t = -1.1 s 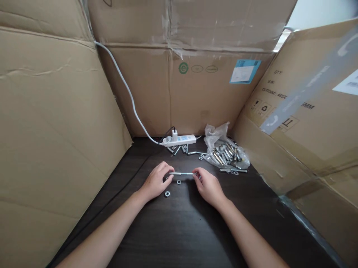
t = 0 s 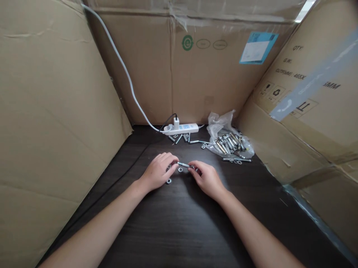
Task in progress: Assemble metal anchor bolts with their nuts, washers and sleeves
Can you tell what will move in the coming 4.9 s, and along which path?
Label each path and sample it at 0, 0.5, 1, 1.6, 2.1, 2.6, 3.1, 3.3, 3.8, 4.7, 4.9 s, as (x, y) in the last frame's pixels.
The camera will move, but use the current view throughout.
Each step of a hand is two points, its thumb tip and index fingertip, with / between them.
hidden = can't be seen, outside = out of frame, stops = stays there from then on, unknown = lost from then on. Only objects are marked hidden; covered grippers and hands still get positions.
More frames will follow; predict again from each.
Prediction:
small metal washer: (180, 170) (180, 170) (180, 170) (180, 169) (175, 162) (178, 165) (181, 162) stops
left hand: (176, 164)/(178, 164) (169, 167)/(170, 167) (170, 162)/(171, 161) (181, 172)/(181, 170) (174, 159)/(174, 165) (177, 164)/(177, 166) (175, 164)/(179, 164) (175, 164)/(178, 164) (168, 164)/(171, 161) (173, 165)/(178, 165) (173, 166)/(175, 165)

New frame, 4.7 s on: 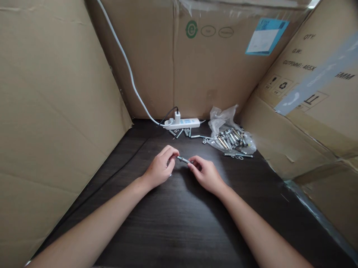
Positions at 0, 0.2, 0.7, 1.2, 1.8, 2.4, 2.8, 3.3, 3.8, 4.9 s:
metal hex nut: (170, 176) (170, 176) (168, 175) (175, 160) stops
left hand: (174, 158)/(179, 158) (173, 159)/(176, 158) (174, 177)/(165, 178) (177, 162)/(171, 165) (177, 164)/(179, 156) (178, 160)/(177, 164) (177, 160)/(176, 157) (172, 162)/(177, 155) (177, 158)/(175, 162) (171, 163)/(179, 154)

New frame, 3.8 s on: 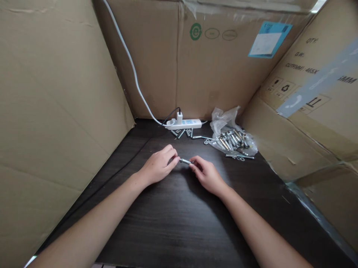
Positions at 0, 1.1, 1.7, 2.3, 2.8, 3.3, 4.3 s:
metal anchor bolt: (186, 162) (184, 161) (185, 161) (186, 162) (186, 163) (186, 162) (240, 135)
metal bolt sleeve: (187, 162) (186, 162) (187, 162) (187, 162) (187, 163) (188, 162) (240, 135)
left hand: (179, 158)/(177, 161) (173, 162)/(181, 153) (175, 160)/(178, 157) (177, 159)/(177, 162) (181, 161)/(178, 166) (181, 162)/(180, 164) (171, 157)/(174, 160)
right hand: (191, 166)/(189, 166) (191, 166)/(189, 165) (191, 166)/(189, 165) (190, 166)/(188, 166) (191, 166)/(188, 167) (191, 163)/(191, 167) (238, 127)/(237, 136)

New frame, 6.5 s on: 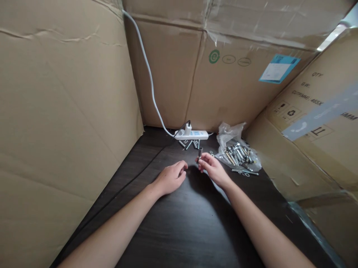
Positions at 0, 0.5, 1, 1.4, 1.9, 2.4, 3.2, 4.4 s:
metal anchor bolt: (200, 153) (196, 166) (192, 170) (191, 169) (191, 170) (188, 170) (192, 170) (197, 175)
metal bolt sleeve: (199, 159) (192, 173) (191, 174) (190, 172) (190, 172) (187, 172) (190, 172) (195, 175)
small metal washer: hidden (213, 154) (213, 154) (213, 154) (213, 154) (213, 154) (210, 156) (205, 174)
left hand: (184, 173)/(187, 172) (191, 180)/(192, 182) (192, 178)/(192, 179) (193, 178)/(196, 180) (192, 179)/(191, 181) (192, 176)/(188, 183) (194, 177)/(184, 183) (197, 183)/(188, 188)
right hand: (199, 160)/(199, 160) (195, 173)/(192, 172) (192, 175)/(191, 173) (190, 176)/(190, 172) (189, 177)/(191, 178) (213, 160)/(212, 157) (211, 157)/(211, 155) (206, 171)/(200, 168)

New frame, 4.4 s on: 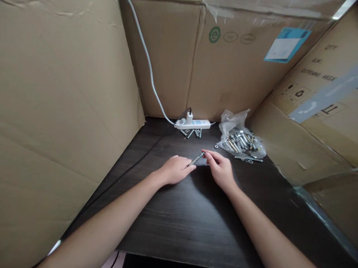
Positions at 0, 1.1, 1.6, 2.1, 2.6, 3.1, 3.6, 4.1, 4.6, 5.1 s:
small metal washer: (203, 154) (200, 158) (195, 161) hidden hidden hidden hidden hidden hidden hidden
metal hex nut: (216, 147) (216, 147) (216, 147) (216, 147) (216, 147) (216, 147) (216, 147) (216, 146) (213, 151) (213, 153)
left hand: (196, 167)/(188, 173) (196, 168)/(187, 175) (196, 163)/(198, 164) (197, 156)/(198, 159) (196, 157)/(197, 162) (196, 158)/(197, 163) (198, 160)/(197, 165) (198, 161)/(199, 165) stops
right hand: (205, 155)/(200, 153) (202, 161)/(196, 151) (199, 164)/(191, 155) (213, 154)/(210, 148) (215, 154)/(214, 153) (212, 153)/(210, 154) (203, 160)/(200, 162) (217, 151)/(214, 148) (214, 154)/(211, 150) (214, 155)/(212, 153)

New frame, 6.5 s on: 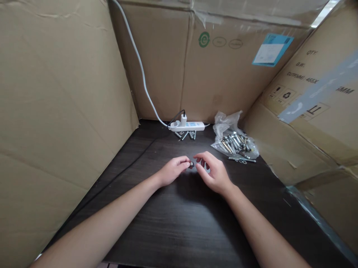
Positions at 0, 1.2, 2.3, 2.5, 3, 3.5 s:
right hand: (197, 165)/(194, 161) (192, 168)/(195, 172) (193, 169)/(194, 169) (192, 168)/(195, 173) (193, 171)/(194, 171) (195, 167)/(195, 168)

